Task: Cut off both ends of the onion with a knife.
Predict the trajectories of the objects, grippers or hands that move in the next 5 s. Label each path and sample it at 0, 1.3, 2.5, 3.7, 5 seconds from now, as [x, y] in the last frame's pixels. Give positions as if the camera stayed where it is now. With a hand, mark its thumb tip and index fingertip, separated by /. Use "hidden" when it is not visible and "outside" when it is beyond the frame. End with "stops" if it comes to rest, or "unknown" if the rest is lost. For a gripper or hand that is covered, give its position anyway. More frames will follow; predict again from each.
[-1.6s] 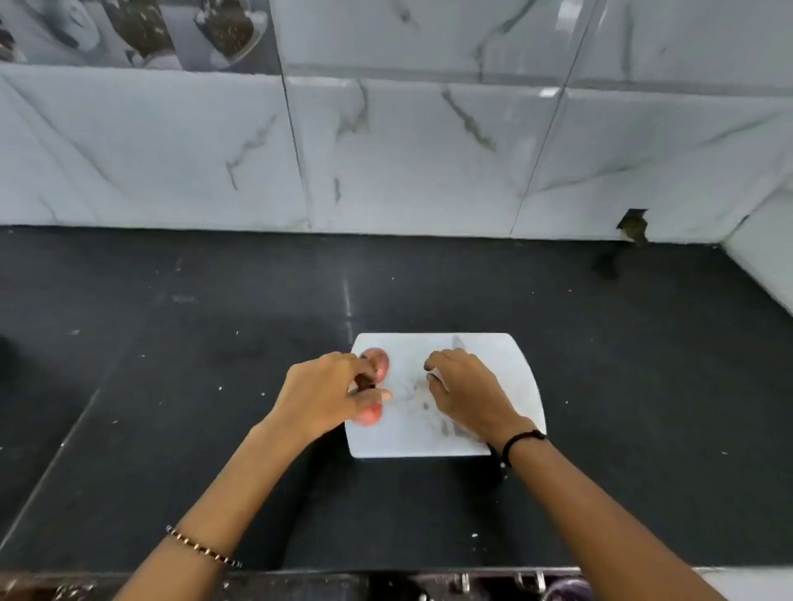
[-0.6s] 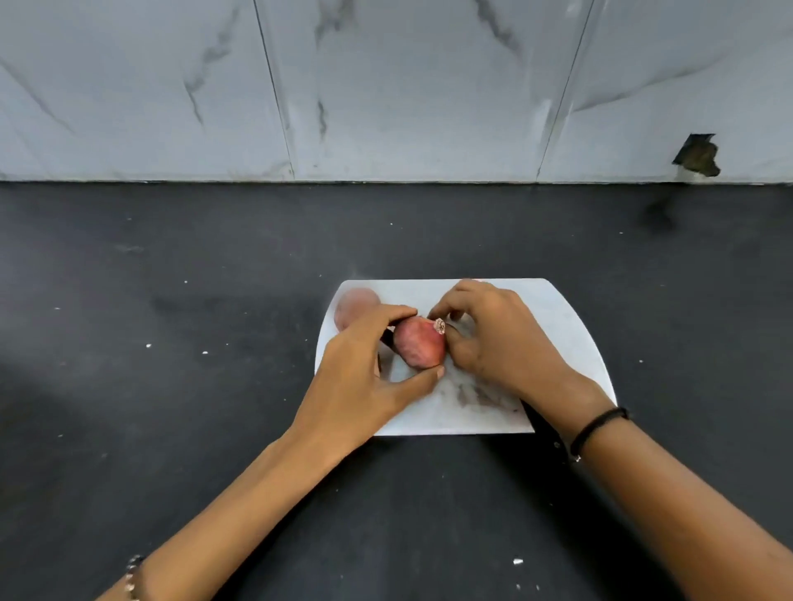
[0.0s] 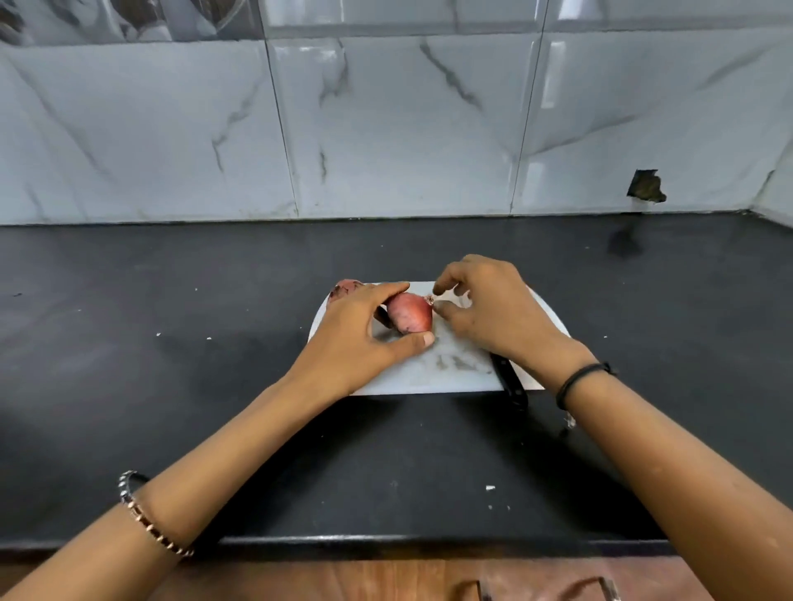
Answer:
red onion: [410, 313] [476, 303] [486, 308] stops
black-handled knife: [502, 368] [535, 309] [546, 319] [545, 326] [555, 340]
left hand: [434, 338]/[409, 283] [498, 325]/[476, 281] [509, 330]/[498, 281] [512, 327]/[509, 290] [510, 323]/[494, 274]
right hand: [435, 301]/[434, 293] [545, 318]/[534, 330] [547, 315]/[536, 337] [547, 325]/[555, 350] [569, 310]/[525, 350]

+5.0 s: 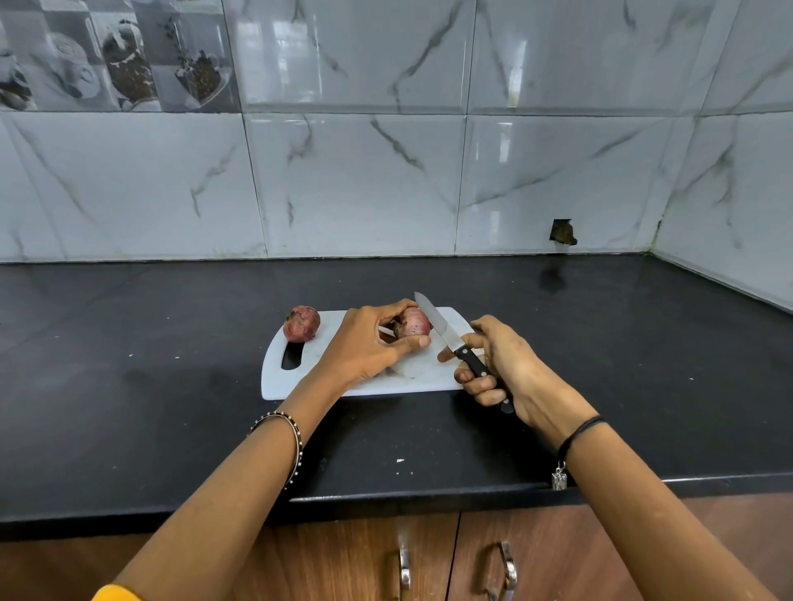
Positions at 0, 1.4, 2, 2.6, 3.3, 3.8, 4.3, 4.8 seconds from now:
black-handled knife: [458, 347] [438, 335] [438, 335] [451, 339] [440, 337] [441, 342] [444, 351] [480, 350]
left hand: [430, 337]/[420, 300] [430, 336]/[427, 320] [433, 332]/[428, 322] [431, 332]/[429, 317] [431, 334]/[429, 320] [434, 336]/[432, 327] [435, 336]/[431, 323] [421, 354]/[408, 314]
right hand: [473, 325]/[441, 358] [450, 354]/[449, 353] [459, 357]/[454, 347] [466, 350]/[466, 369] [449, 361]/[445, 360] [454, 366]/[453, 371] [463, 380]/[457, 372] [501, 373]/[493, 366]

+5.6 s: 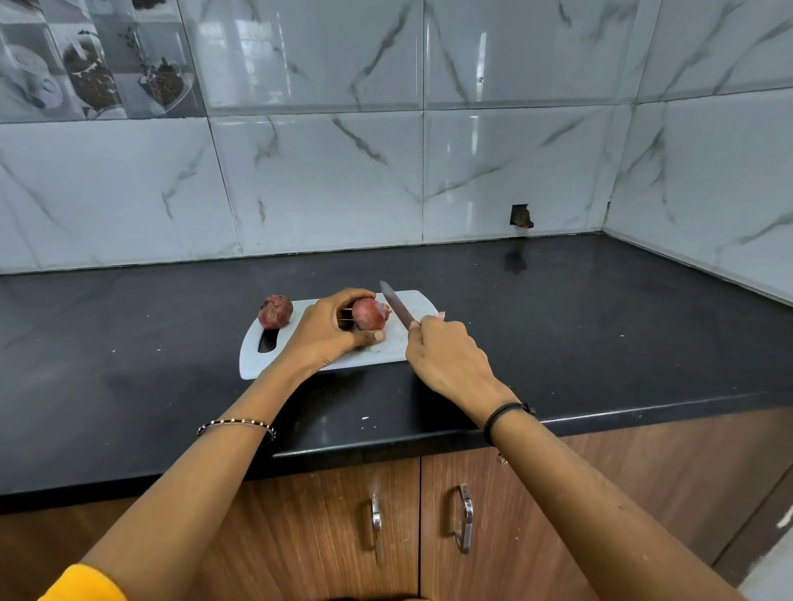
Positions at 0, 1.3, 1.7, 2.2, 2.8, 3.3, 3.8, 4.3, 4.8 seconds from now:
red onion: [368, 315] [384, 312] [387, 313] [380, 313] [382, 313] [375, 317] [383, 320] [402, 313] [379, 314]
black-handled knife: [409, 321] [400, 308] [409, 310] [420, 314] [404, 327] [413, 326] [438, 323] [442, 315] [421, 314]
left hand: [387, 338]/[377, 298] [395, 328]/[397, 301] [393, 329]/[398, 313] [399, 329]/[387, 299] [399, 331]/[388, 301] [396, 338]/[372, 299] [398, 341]/[385, 305] [417, 321]/[407, 297] [390, 333]/[381, 298]
right hand: [419, 328]/[425, 346] [415, 329]/[415, 325] [416, 338]/[413, 327] [439, 335]/[436, 330] [427, 345]/[422, 336] [439, 339]/[435, 328] [464, 335]/[458, 335] [451, 319]/[454, 342] [428, 317]/[435, 345]

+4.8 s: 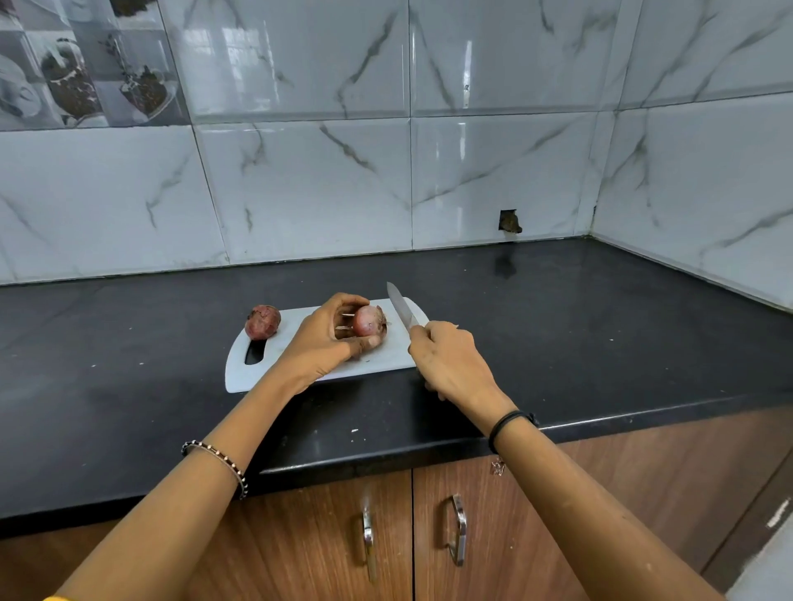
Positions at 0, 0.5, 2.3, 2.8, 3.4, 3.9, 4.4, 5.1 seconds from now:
red onion: [368, 322] [378, 319] hidden [386, 316] [384, 316] [374, 315] [374, 313] [358, 302]
left hand: [380, 342]/[370, 306] [394, 338]/[385, 300] unknown
right hand: [418, 325]/[425, 354] [409, 330]/[415, 351] [408, 336]/[411, 342] [406, 340]/[407, 342] [408, 339]/[407, 344] [423, 334]/[422, 363] [400, 338]/[414, 348] [418, 336]/[422, 354]

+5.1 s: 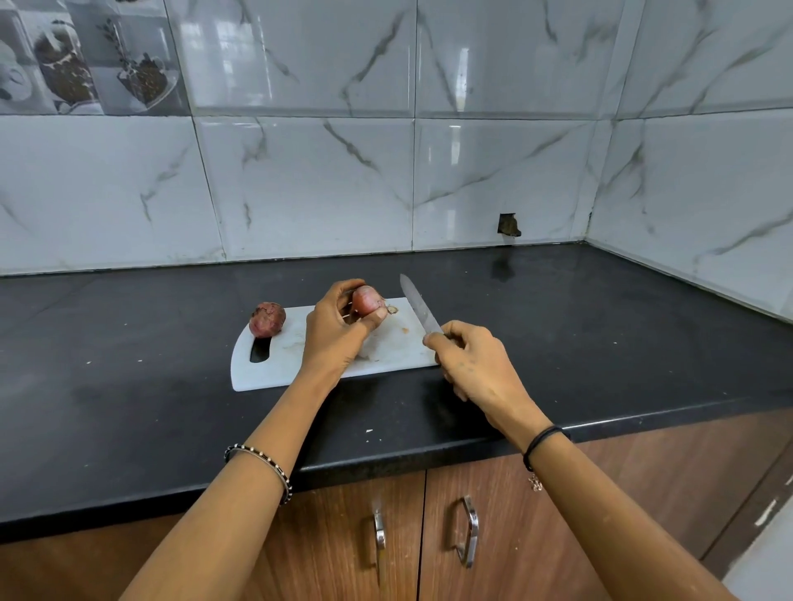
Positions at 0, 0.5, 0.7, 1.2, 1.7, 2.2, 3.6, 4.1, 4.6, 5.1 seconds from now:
red onion: [367, 301] [368, 299] [376, 301] [387, 320] stops
black-handled knife: [432, 328] [421, 336] [431, 327] [422, 325] [419, 326] [416, 319] [407, 314] [424, 327] [447, 327] [433, 325]
left hand: [386, 313]/[365, 285] [370, 319]/[371, 284] [378, 324]/[376, 287] [401, 342]/[392, 300] [403, 343]/[397, 305] [399, 340]/[401, 303] [395, 336]/[398, 301] [408, 339]/[396, 300] [410, 332]/[390, 296] [406, 345]/[390, 302]
right hand: [430, 336]/[433, 354] [426, 340]/[432, 348] [434, 335]/[438, 342] [427, 327]/[424, 352] [425, 333]/[427, 354] [422, 327]/[430, 344] [425, 340]/[415, 333] [433, 331]/[427, 354] [456, 316]/[424, 340] [442, 326]/[430, 346]

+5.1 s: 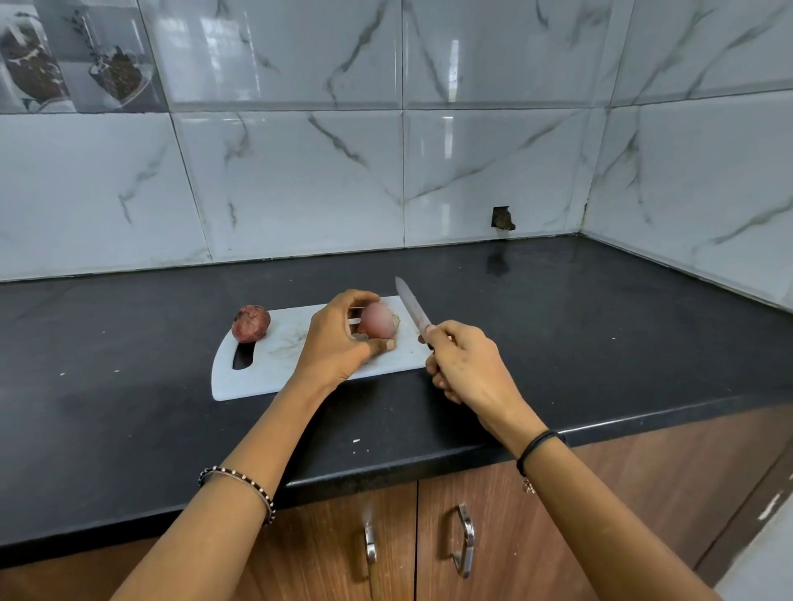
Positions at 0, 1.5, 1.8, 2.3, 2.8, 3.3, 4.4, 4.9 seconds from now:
red onion: [379, 321] [382, 324] [385, 324] [375, 325] [372, 323] [353, 315] stops
black-handled knife: [424, 326] [399, 318] [405, 325] [409, 338] [416, 345] [406, 347] [422, 325] [465, 339]
left hand: [396, 347]/[379, 302] [382, 341]/[385, 302] [390, 340]/[385, 301] [389, 346]/[370, 311] [385, 350]/[376, 306] [369, 328]/[350, 297] [365, 316]/[341, 288] [369, 318]/[343, 289]
right hand: [433, 327]/[421, 347] [420, 343]/[406, 328] [415, 346]/[414, 344] [424, 347]/[424, 349] [430, 352]/[433, 354] [427, 353]/[430, 352] [434, 331]/[443, 340] [473, 341]/[490, 358]

